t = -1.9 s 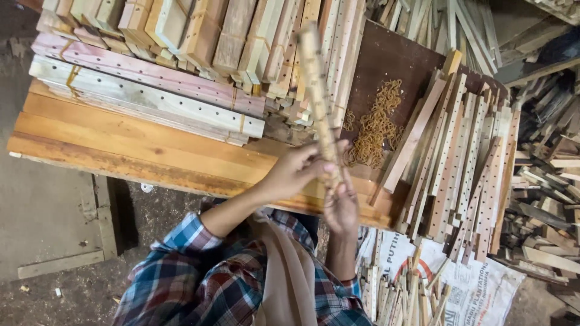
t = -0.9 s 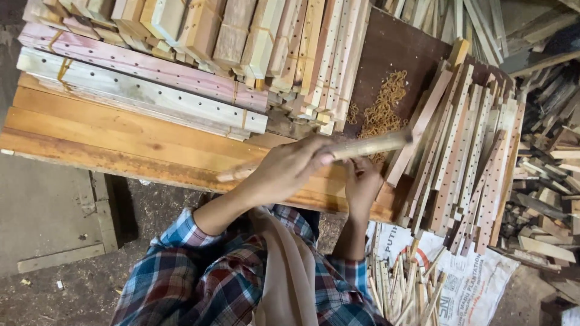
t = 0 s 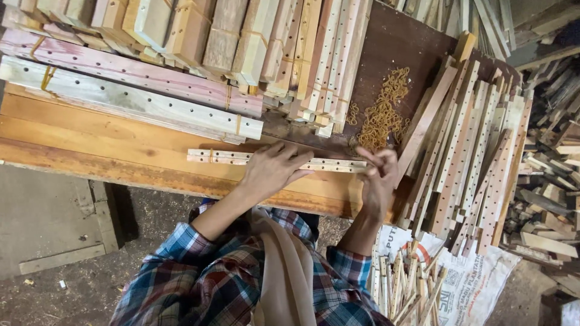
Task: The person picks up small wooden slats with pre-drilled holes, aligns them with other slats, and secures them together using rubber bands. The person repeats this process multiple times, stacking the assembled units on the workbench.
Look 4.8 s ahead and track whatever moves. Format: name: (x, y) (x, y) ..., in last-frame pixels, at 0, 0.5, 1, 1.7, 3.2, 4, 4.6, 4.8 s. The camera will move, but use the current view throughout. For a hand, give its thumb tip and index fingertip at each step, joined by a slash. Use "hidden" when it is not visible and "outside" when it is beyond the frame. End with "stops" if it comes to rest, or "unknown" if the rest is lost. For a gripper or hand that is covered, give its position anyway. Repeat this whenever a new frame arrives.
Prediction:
pinkish drilled slat bundle: (276, 161) (286, 171) (275, 189) (263, 106) hidden hidden hidden hidden
pink and cream drilled slats: (424, 124) (424, 124) (424, 124) (424, 124) (430, 117) (419, 144) (434, 150) (441, 150)
left hand: (313, 171)/(312, 154) (318, 177)/(311, 159) (315, 208)/(314, 190) (248, 159)/(281, 156) (388, 171)/(391, 155) (416, 160)/(410, 149) (419, 177)/(419, 158) (432, 177)/(427, 151)
right hand: (360, 164)/(373, 156) (378, 191)/(375, 182) (342, 175)/(339, 175) (294, 193)/(292, 164) (388, 167)/(407, 160) (419, 192)/(427, 190) (440, 207)/(454, 202) (439, 209)/(443, 208)

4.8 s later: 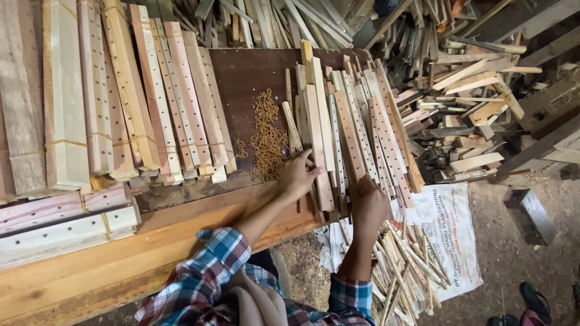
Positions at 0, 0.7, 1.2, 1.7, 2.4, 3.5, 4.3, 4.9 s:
pale drilled slat bundle: hidden (300, 159) (221, 188) (174, 236) (171, 233) (168, 236) (155, 250) (184, 234)
pink and cream drilled slats: (318, 145) (301, 169) stops
left hand: (325, 170)/(313, 150) (305, 146)/(301, 135) (234, 183)/(229, 160) (199, 232)/(210, 216) (210, 220)/(209, 210) (210, 223)/(204, 216) (205, 231)/(209, 209) (241, 235)/(233, 221)
right hand: (355, 189)/(359, 186) (297, 214)/(306, 193) (231, 233)/(231, 213) (252, 180)/(243, 175) (251, 148)/(255, 142) (258, 200)/(258, 204) (265, 222)/(256, 220) (275, 209)/(269, 200)

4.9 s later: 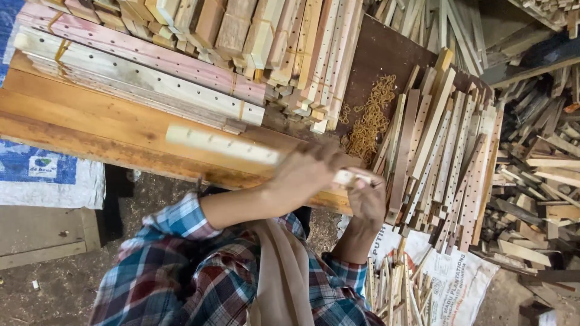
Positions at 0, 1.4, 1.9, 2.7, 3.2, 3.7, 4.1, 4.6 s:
pale drilled slat bundle: (275, 158) (332, 140) (332, 128) (330, 121) (350, 122) (345, 142) (343, 136) (325, 179)
left hand: (332, 183)/(331, 168) (355, 147)/(361, 132) (358, 129)/(355, 123) (355, 134)/(356, 118) (371, 134)/(372, 113) (375, 152)/(368, 139) (374, 133)/(368, 130) (368, 192)/(373, 181)
right hand: (354, 181)/(352, 170) (412, 129)/(421, 114) (399, 113)/(404, 104) (355, 126)/(357, 123) (381, 133)/(381, 134) (425, 142)/(422, 128) (407, 210)/(410, 177) (383, 191)/(383, 180)

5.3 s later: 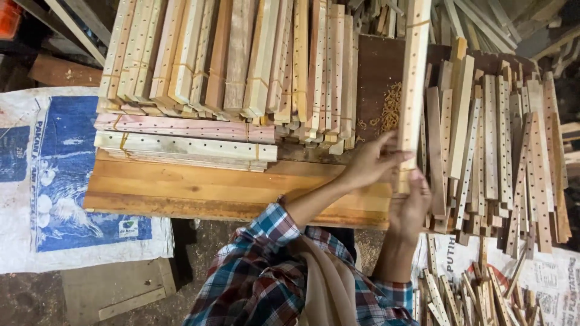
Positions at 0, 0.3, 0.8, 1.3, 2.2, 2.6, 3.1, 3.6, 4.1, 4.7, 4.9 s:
pale drilled slat bundle: (412, 95) (416, 89) (380, 90) (231, 13) (231, 26) stops
pink and cream drilled slats: (436, 149) (436, 149) (436, 149) (436, 149) (436, 149) (433, 135) (410, 134) (408, 131) (402, 129) (346, 168) (337, 168)
left hand: (409, 157)/(398, 132) (399, 155)/(395, 139) (363, 150)/(358, 115) (239, 43)/(246, 39) (398, 159)/(402, 135) (422, 174)/(420, 161) (412, 147)/(407, 141) (410, 149)/(406, 142) (394, 154)/(390, 137) (328, 188)/(327, 179) (366, 174)/(358, 157)
right hand: (412, 172)/(412, 165) (395, 165)/(385, 168) (349, 165)/(369, 128) (228, 60)/(234, 40) (404, 150)/(409, 139) (425, 180)/(440, 170) (450, 160)/(469, 151) (447, 152)/(457, 151) (383, 176)/(378, 168) (421, 150)/(422, 138) (414, 145)/(415, 135)

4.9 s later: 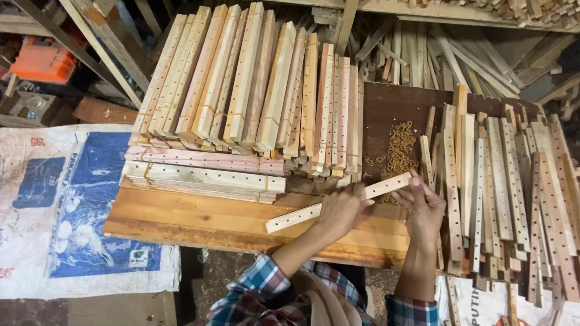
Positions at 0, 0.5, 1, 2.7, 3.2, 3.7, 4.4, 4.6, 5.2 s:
pink and cream drilled slats: (341, 202) (333, 203) (324, 200) (336, 205) (364, 231) (420, 174) (392, 136) (395, 140) (357, 199)
left hand: (369, 208)/(361, 191) (369, 207)/(361, 199) (360, 200)/(351, 187) (376, 202)/(374, 182) (410, 246)/(410, 233) (439, 212)/(427, 202) (396, 171)/(397, 160) (394, 178)/(393, 167) (352, 213)/(355, 202)
right hand: (415, 182)/(416, 172) (412, 184)/(409, 179) (383, 162)/(383, 160) (439, 221)/(431, 215) (442, 237)/(436, 233) (475, 230)/(472, 235) (386, 209)/(391, 201) (373, 205)/(379, 197) (424, 178)/(417, 173)

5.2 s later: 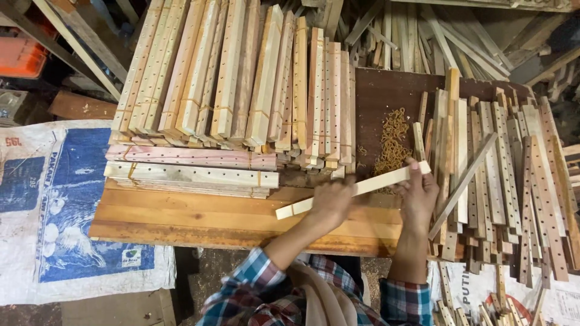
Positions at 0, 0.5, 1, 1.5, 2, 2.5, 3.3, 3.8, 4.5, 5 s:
pink and cream drilled slats: (353, 190) (355, 168) (352, 168) (350, 168) (347, 173) (354, 181) (366, 208) (375, 219) (303, 71) (294, 73)
grey-brown wooden slat: (463, 186) (463, 162) (466, 180) (466, 180) (466, 180) (466, 180) hidden hidden hidden hidden
left hand: (348, 204)/(350, 193) (367, 178)/(362, 165) (367, 176)/(359, 166) (368, 178)/(360, 170) (366, 181)/(357, 172) (377, 184)/(366, 178) (394, 216)/(387, 202) (397, 238)/(396, 230) (306, 93)/(315, 81) (304, 97)/(298, 86)
right hand: (419, 166)/(412, 161) (437, 166)/(433, 164) (399, 167)/(401, 164) (391, 166)/(393, 160) (407, 144)/(413, 141) (423, 151)/(418, 151) (436, 193)/(435, 192) (449, 243)/(437, 220) (306, 126)/(313, 110) (298, 97)/(295, 62)

